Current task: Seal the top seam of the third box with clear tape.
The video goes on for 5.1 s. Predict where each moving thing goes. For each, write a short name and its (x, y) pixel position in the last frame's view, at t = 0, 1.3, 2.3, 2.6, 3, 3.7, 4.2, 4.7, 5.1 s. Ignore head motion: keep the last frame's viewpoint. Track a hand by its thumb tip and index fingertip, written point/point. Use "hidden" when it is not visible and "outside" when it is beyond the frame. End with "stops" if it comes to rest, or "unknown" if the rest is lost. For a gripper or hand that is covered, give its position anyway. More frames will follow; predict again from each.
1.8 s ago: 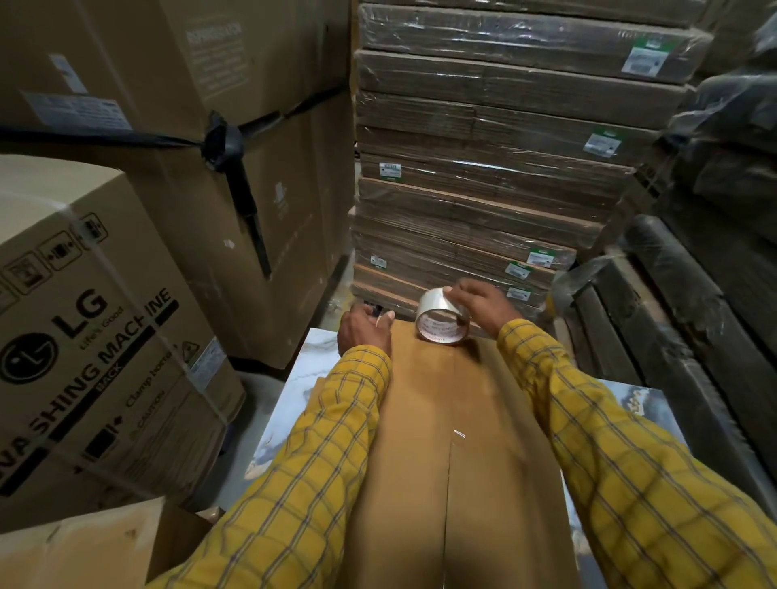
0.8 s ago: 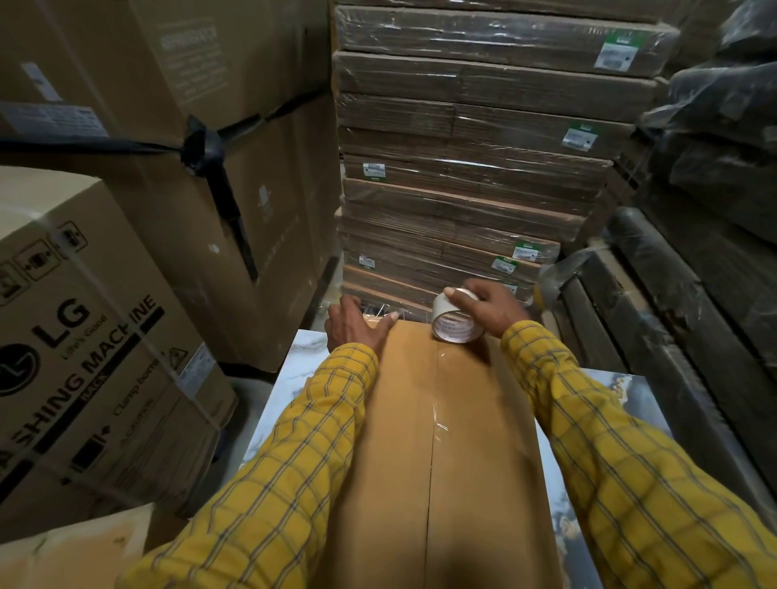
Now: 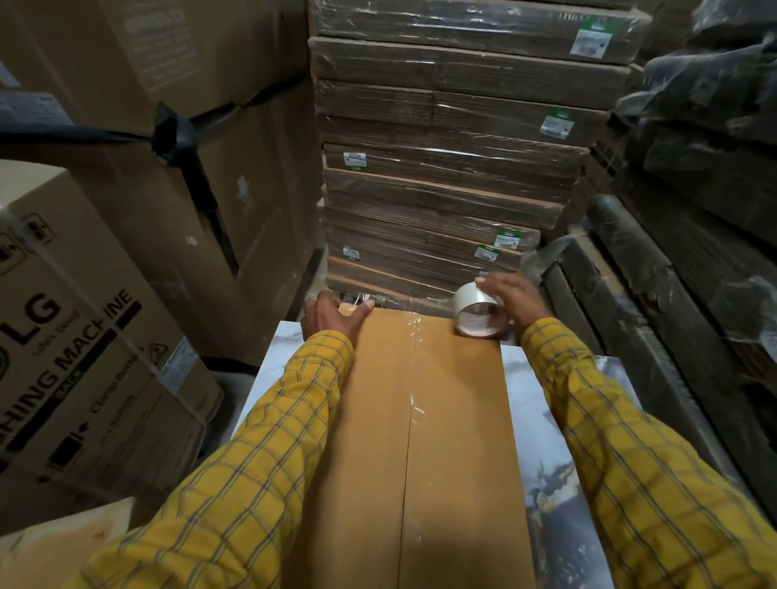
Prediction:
brown Crompton cardboard box: (408, 449) (409, 442) (409, 437) (408, 438) (413, 437) (374, 414) (362, 398) (385, 373) (392, 373)
roll of clear tape: (480, 311) (518, 348) (515, 347) (515, 349) (515, 348) (516, 360) (549, 379) (581, 412) (603, 436)
left hand: (373, 302)/(342, 307) (353, 293)/(343, 308) (382, 298)/(380, 312) (422, 307)/(423, 310) (482, 320)/(460, 311) (512, 365)/(500, 326) (549, 382)/(541, 345) (578, 395)/(580, 367) (592, 419)/(600, 382)
right hand: (473, 285)/(481, 295) (486, 319)/(508, 330) (485, 323)/(506, 325) (484, 322)/(506, 326) (485, 321)/(506, 323) (505, 319)/(521, 333) (549, 337)/(564, 354) (583, 363)/(588, 395) (612, 408)/(605, 420)

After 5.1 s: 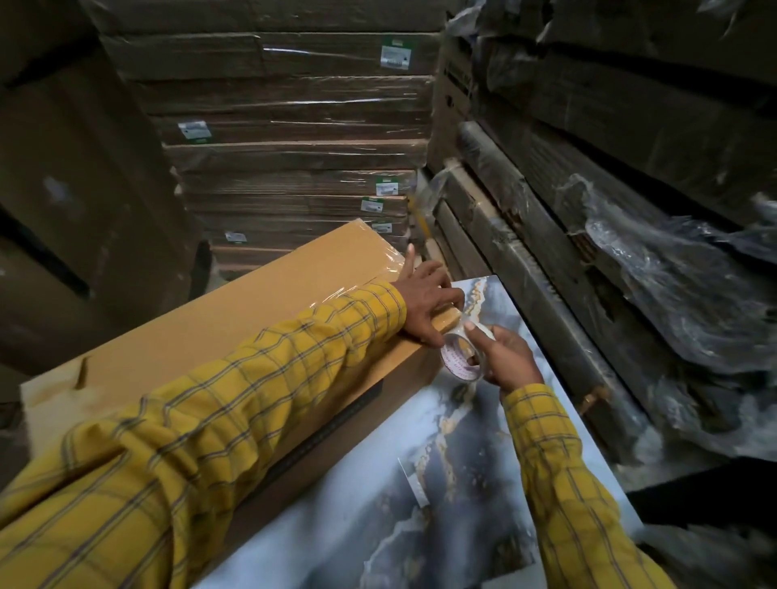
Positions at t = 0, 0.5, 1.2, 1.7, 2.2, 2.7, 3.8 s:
brown Crompton cardboard box: (249, 358) (265, 340) (260, 319) (255, 319) (246, 322) (255, 318) (254, 325)
roll of clear tape: (465, 353) (471, 357) (437, 405) (423, 414) stops
small cutter blade: (415, 486) (415, 486) (415, 486) (415, 486) (415, 486) (415, 484) (444, 376)
left hand: (447, 342)/(456, 305) (437, 350)/(468, 316) (400, 381)/(445, 360) (430, 374)/(437, 363) (434, 374)/(432, 362) (438, 364)/(434, 366) (434, 396)/(414, 389)
right hand: (465, 326)/(464, 338) (472, 325)/(471, 339) (432, 380)/(433, 386) (420, 391)/(419, 400) (419, 405)/(421, 409) (416, 498)/(430, 490) (463, 377)/(461, 379)

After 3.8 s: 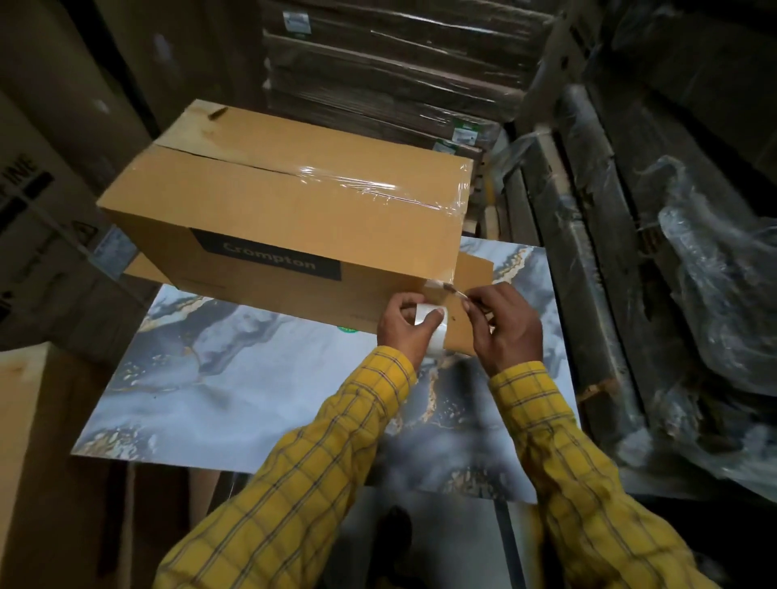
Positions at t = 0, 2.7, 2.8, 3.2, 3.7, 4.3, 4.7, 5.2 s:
brown Crompton cardboard box: (303, 219) (303, 219) (303, 219) (303, 219) (303, 219) (303, 219) (303, 219) (289, 212)
roll of clear tape: (430, 325) (397, 228) (397, 229) (370, 202) (364, 200) (381, 201) (457, 179) (526, 329)
small cutter blade: (455, 291) (450, 417) stops
left hand: (440, 313)/(424, 302) (397, 195)/(396, 201) (397, 192)/(398, 200) (381, 171)/(389, 177) (371, 168)/(377, 175) (372, 170)/(384, 183) (408, 192)/(393, 167) (442, 296)/(460, 225)

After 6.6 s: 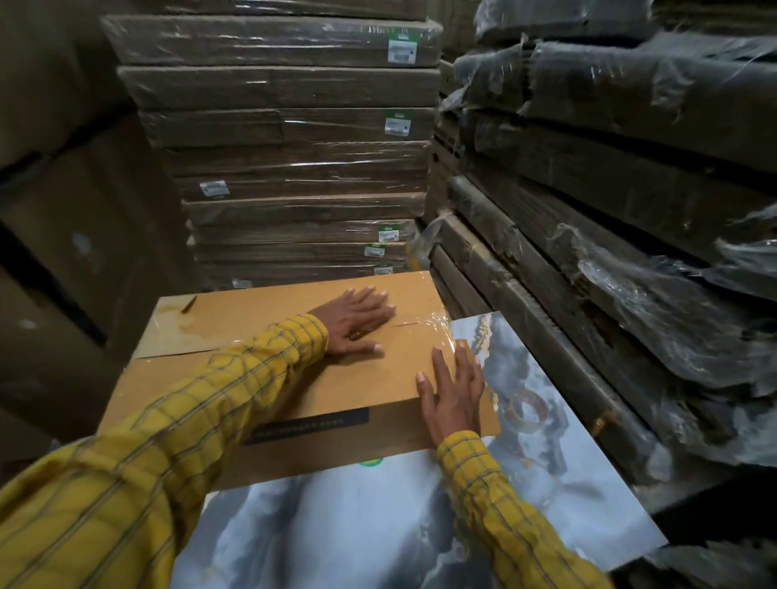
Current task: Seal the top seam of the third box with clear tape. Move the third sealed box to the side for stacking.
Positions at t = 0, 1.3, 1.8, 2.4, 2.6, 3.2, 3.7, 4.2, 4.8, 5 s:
brown Crompton cardboard box: (297, 370) (351, 400) (350, 325) (336, 222) (341, 284) (339, 301) (346, 294) (332, 229) (344, 326) (351, 362)
left hand: (383, 344)/(393, 303) (336, 344)/(276, 320) (321, 271)/(257, 256) (302, 238)/(195, 185) (312, 309)/(220, 263) (226, 202)/(170, 187) (257, 168)/(176, 192) (269, 215)/(144, 191) (267, 334)/(146, 365) (251, 373)/(160, 426)
right hand: (424, 374)/(437, 352) (421, 332)/(450, 312) (386, 269)/(428, 268) (371, 229)/(422, 179) (373, 295)/(420, 245) (386, 210)/(413, 195) (380, 142)/(431, 186) (359, 215)/(436, 210) (427, 303)/(483, 292) (452, 340)/(483, 357)

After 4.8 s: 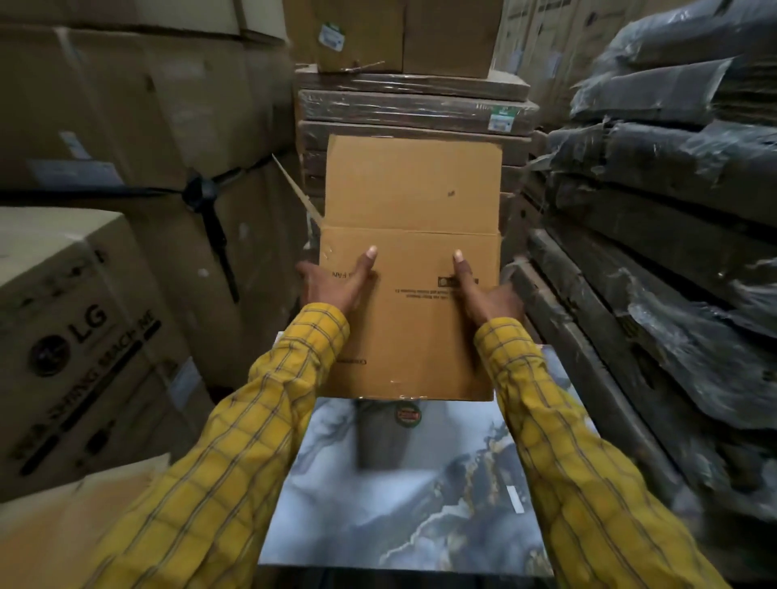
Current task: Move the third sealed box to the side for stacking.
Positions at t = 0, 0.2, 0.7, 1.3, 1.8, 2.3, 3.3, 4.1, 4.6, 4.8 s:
brown Crompton cardboard box: (410, 298) (413, 329) (397, 388) (401, 396) (394, 390) (406, 375) (387, 369) (397, 370) stops
left hand: (373, 248)/(306, 262) (362, 262)/(302, 298) (350, 403)/(321, 424) (410, 425)/(383, 356) (408, 422)/(381, 359) (401, 375)/(383, 348) (366, 343)/(345, 304) (368, 335)/(346, 293) stops
right hand: (462, 251)/(510, 275) (472, 274)/(501, 317) (453, 415)/(462, 438) (458, 327)/(430, 346) (397, 339)/(429, 363) (470, 331)/(488, 365) (423, 387)/(473, 362) (417, 290)/(452, 263) (465, 232)/(447, 245) (438, 270)/(442, 277)

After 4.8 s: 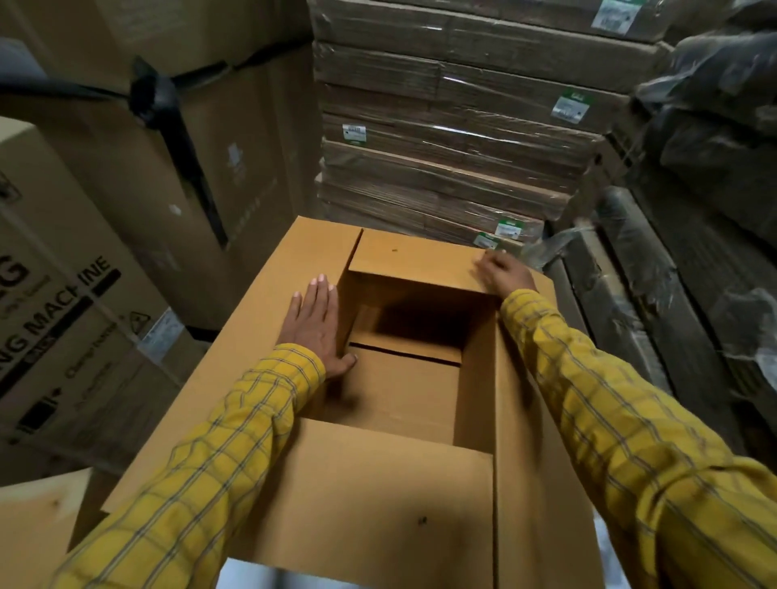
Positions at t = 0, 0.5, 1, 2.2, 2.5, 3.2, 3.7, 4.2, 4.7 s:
brown Crompton cardboard box: (391, 407) (391, 405) (387, 407) (424, 418) (419, 423) (396, 405) (398, 411) (381, 434) (170, 520)
left hand: (357, 353)/(329, 282) (356, 356)/(329, 284) (302, 312)/(260, 247) (416, 365)/(388, 314) (415, 362)/(387, 312) (397, 358)/(380, 315) (388, 372)/(345, 319) (355, 389)/(302, 344) (93, 477)/(30, 413)
right hand: (474, 261)/(477, 268) (458, 321)/(469, 292) (440, 342)/(465, 316) (505, 355)/(546, 333) (544, 314)/(596, 301) (413, 381)/(429, 343) (421, 390)/(465, 345) (390, 403)/(428, 343) (151, 485)/(224, 372)

